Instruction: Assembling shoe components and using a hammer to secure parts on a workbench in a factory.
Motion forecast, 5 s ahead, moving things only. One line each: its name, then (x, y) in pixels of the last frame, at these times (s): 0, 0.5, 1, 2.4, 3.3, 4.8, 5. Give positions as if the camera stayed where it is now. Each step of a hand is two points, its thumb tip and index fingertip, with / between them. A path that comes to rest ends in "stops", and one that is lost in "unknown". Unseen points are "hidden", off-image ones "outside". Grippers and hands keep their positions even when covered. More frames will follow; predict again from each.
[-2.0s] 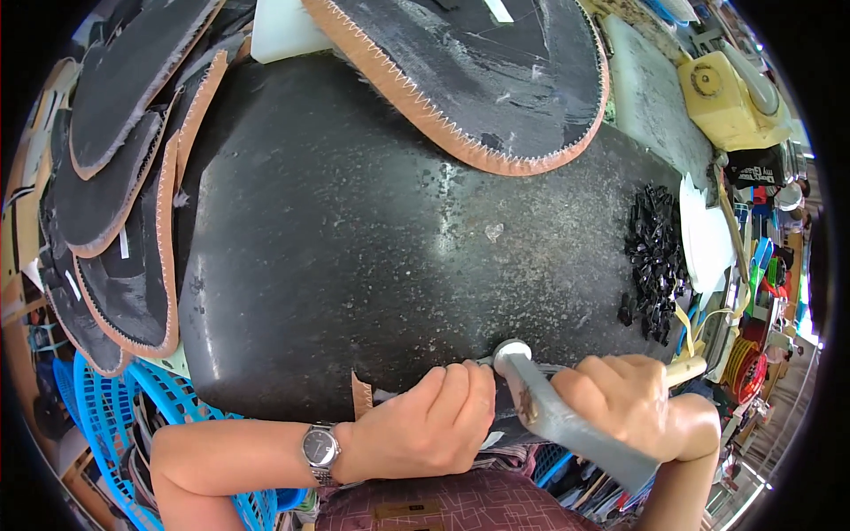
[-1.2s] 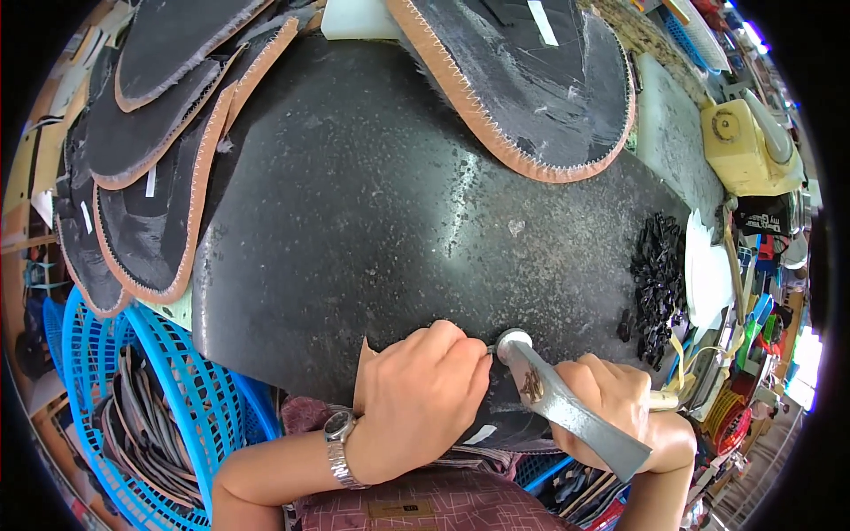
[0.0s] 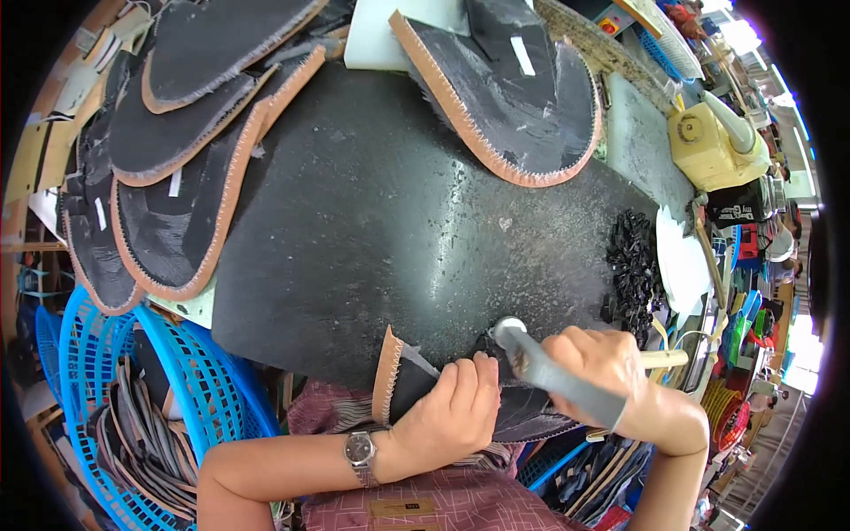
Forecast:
steel hammer with wooden handle: (554, 374) (732, 303) (525, 126) (367, 214) (612, 493) (529, 411) (531, 407)
black shoe upper with tan trim: (458, 392) (532, 230) (437, 66) stops
black shoe upper with tan trim: (219, 46) (219, 46) (226, 40) (432, 397) (553, 494) (457, 436) (461, 437)
black shoe upper with tan trim: (166, 133) (166, 133) (190, 106) (246, 276) (213, 140) stops
left hand: (486, 397)/(483, 364) (562, 118)/(545, 46) outside (235, 145)/(264, 147) (531, 479)/(546, 437) (431, 379)/(448, 357) (432, 390)/(450, 370)
right hand: (546, 371)/(552, 353) (692, 299)/(700, 279) (471, 118)/(497, 114) (350, 262)/(405, 189) (598, 491)/(622, 472) (521, 412)/(526, 387) (526, 409)/(529, 379)

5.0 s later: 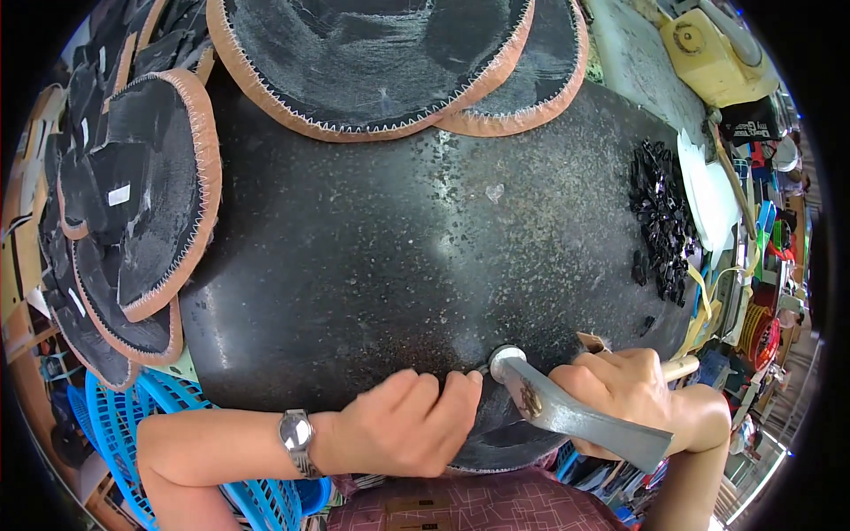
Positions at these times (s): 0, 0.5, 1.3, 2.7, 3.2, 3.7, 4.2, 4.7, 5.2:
steel hammer with wooden handle: (568, 413) (574, 415) (610, 407) (647, 362) (608, 400) (600, 406) (588, 411) (571, 417) (583, 394)
black shoe upper with tan trim: (498, 427) (516, 433) (482, 453) (505, 440) (535, 446) (519, 441) (501, 432) (486, 451) (479, 449)
left hand: (453, 404)/(470, 382) (461, 395)/(468, 375) (518, 351)/(521, 349) (546, 332)/(544, 329) (499, 371)/(519, 355) (490, 369)/(502, 351) (452, 380)/(480, 361) (453, 378)/(472, 360) (463, 382)/(476, 366)
right hand: (562, 413)/(564, 382) (566, 411)/(560, 381) (582, 420)/(594, 399) (601, 380)/(611, 354) (598, 400)/(611, 372) (592, 408)/(606, 384) (579, 413)/(589, 390) (570, 410)/(574, 386) (571, 393)/(565, 368)

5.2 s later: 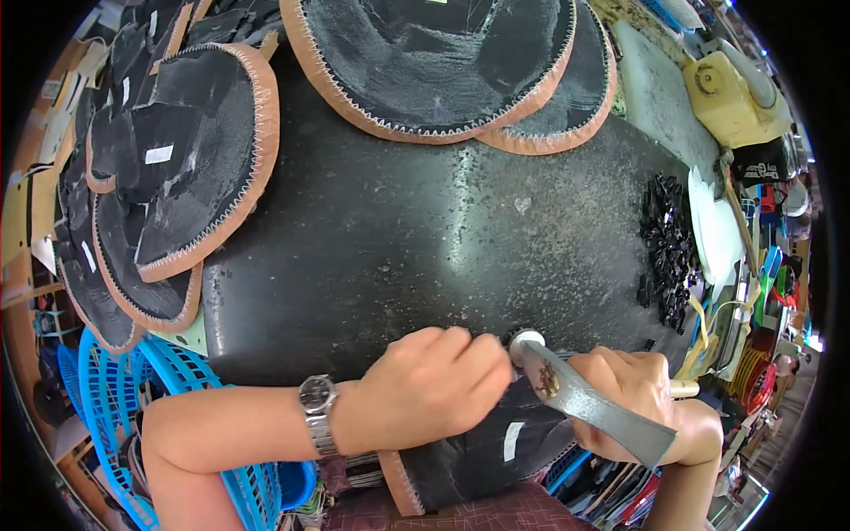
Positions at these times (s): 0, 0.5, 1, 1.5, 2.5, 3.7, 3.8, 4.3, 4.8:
steel hammer with wooden handle: (584, 401) (577, 413) (574, 412) (579, 399) (573, 397) (679, 45) (772, 121) (572, 414) (572, 426)
black shoe upper with tan trim: (485, 445) (499, 449) (502, 448) (511, 440) (506, 434) (419, 64) stops
black shoe upper with tan trim: (193, 157) (193, 157) (193, 157) (193, 157) (193, 157) (564, 468) (593, 497) (499, 426) (494, 426)
left hand: (472, 381)/(486, 366) (479, 392)/(484, 366) (475, 387)/(478, 361) (476, 391)/(485, 372) (490, 421)/(498, 385) unknown
right hand: (573, 401)/(570, 374) (575, 410)/(575, 375) (572, 409)/(580, 385) (574, 398)/(576, 369) (565, 393)/(576, 380) (648, 64)/(636, 67) (752, 130)/(729, 116) (547, 420)/(565, 403) (562, 428)/(573, 400)

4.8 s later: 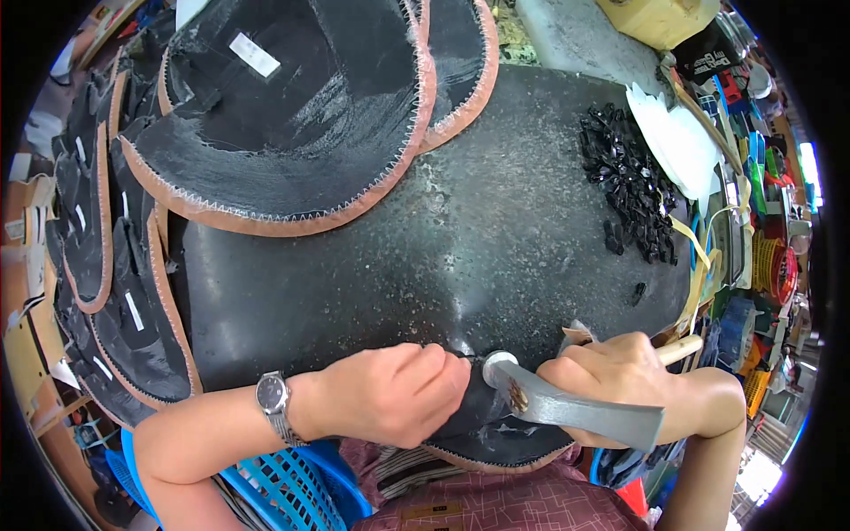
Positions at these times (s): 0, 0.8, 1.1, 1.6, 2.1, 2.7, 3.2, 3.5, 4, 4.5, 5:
steel hammer with wooden handle: (564, 406) (571, 401) (549, 403) (623, 392) (608, 363) (605, 362) (589, 392) (569, 413) (546, 421) (542, 410) (595, 348)
black shoe upper with tan trim: (494, 418) (516, 426) (516, 428) (487, 424) (494, 429) (495, 436) (490, 447) (483, 452) (479, 457) (490, 456) (502, 400)
left hand: (433, 392)/(452, 366) (456, 399)/(458, 372) (455, 408)/(458, 377) (508, 346)/(526, 330) (480, 376)/(508, 346) (482, 381)/(491, 361) (462, 401)/(467, 376) (447, 410)/(465, 377) (416, 409)/(435, 385) (424, 411)/(434, 393) (474, 328)/(469, 314)
right hand: (557, 409)/(556, 381) (558, 397)/(553, 370) (556, 396)/(554, 369) (578, 409)/(587, 395) (591, 374)/(598, 345) (592, 366)/(593, 337) (582, 387)/(584, 358) (575, 395)/(578, 376) (550, 406)/(552, 389) (528, 411)/(521, 387) (575, 366)/(563, 329)

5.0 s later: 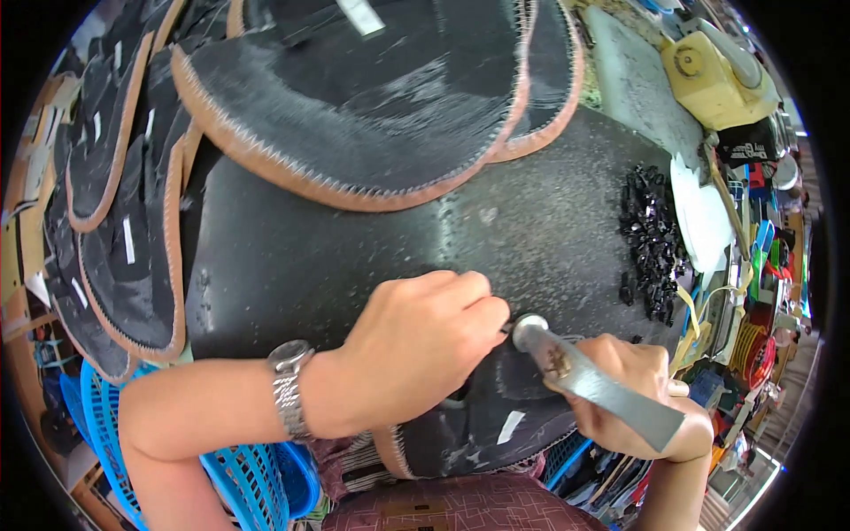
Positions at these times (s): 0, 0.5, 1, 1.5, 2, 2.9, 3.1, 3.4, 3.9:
steel hammer with wooden handle: (592, 382) (584, 392) (588, 396) (581, 390) (583, 391) (588, 386) (565, 394) (640, 353) (609, 25)
black shoe upper with tan trim: (489, 414) (481, 437) (497, 439) (511, 431) (523, 425) (555, 414) (540, 416) (532, 377) (446, 24)
left hand: (487, 341)/(487, 326) (467, 372)/(488, 350) (476, 379)/(475, 352) (484, 375)/(487, 341) (496, 390)/(501, 359) (509, 413)/(518, 370) (501, 410)/(513, 371) (526, 399)/(520, 350) unknown
right hand: (570, 396)/(569, 359) (572, 393)/(571, 359) (578, 389)/(583, 359) (570, 392)/(576, 361) (575, 390)/(581, 364) (585, 384)/(582, 357) (575, 385)/(573, 363) (606, 367)/(624, 345) (577, 48)/(559, 42)

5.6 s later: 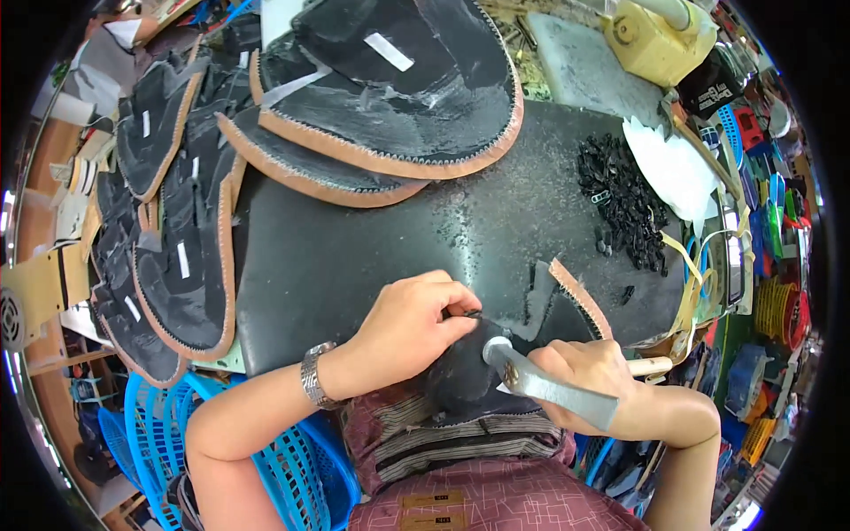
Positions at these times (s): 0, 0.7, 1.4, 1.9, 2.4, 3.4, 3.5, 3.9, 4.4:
steel hammer with wooden handle: (547, 385) (548, 360) (548, 364) (607, 299) (581, 376) (560, 395) (568, 389) stops
black shoe upper with tan trim: (498, 369) (490, 376) (502, 384) (531, 351) (496, 393) (481, 402) (485, 404) (496, 414) (488, 412)
left hand: (472, 328)/(471, 305) (448, 350)/(460, 327) (460, 369)/(459, 347) (502, 331)/(513, 304) (500, 335)/(507, 328) (484, 348)/(493, 336) (477, 353)/(491, 340) (480, 357)/(486, 345) (460, 374)/(469, 360)
right hand: (539, 385)/(548, 362) (546, 359)/(538, 329) (546, 350)/(544, 331) (579, 319)/(583, 303) (570, 385)/(576, 356) (557, 390)/(566, 368) (556, 385)/(567, 365) (563, 386)/(560, 350) (562, 387)/(560, 355)

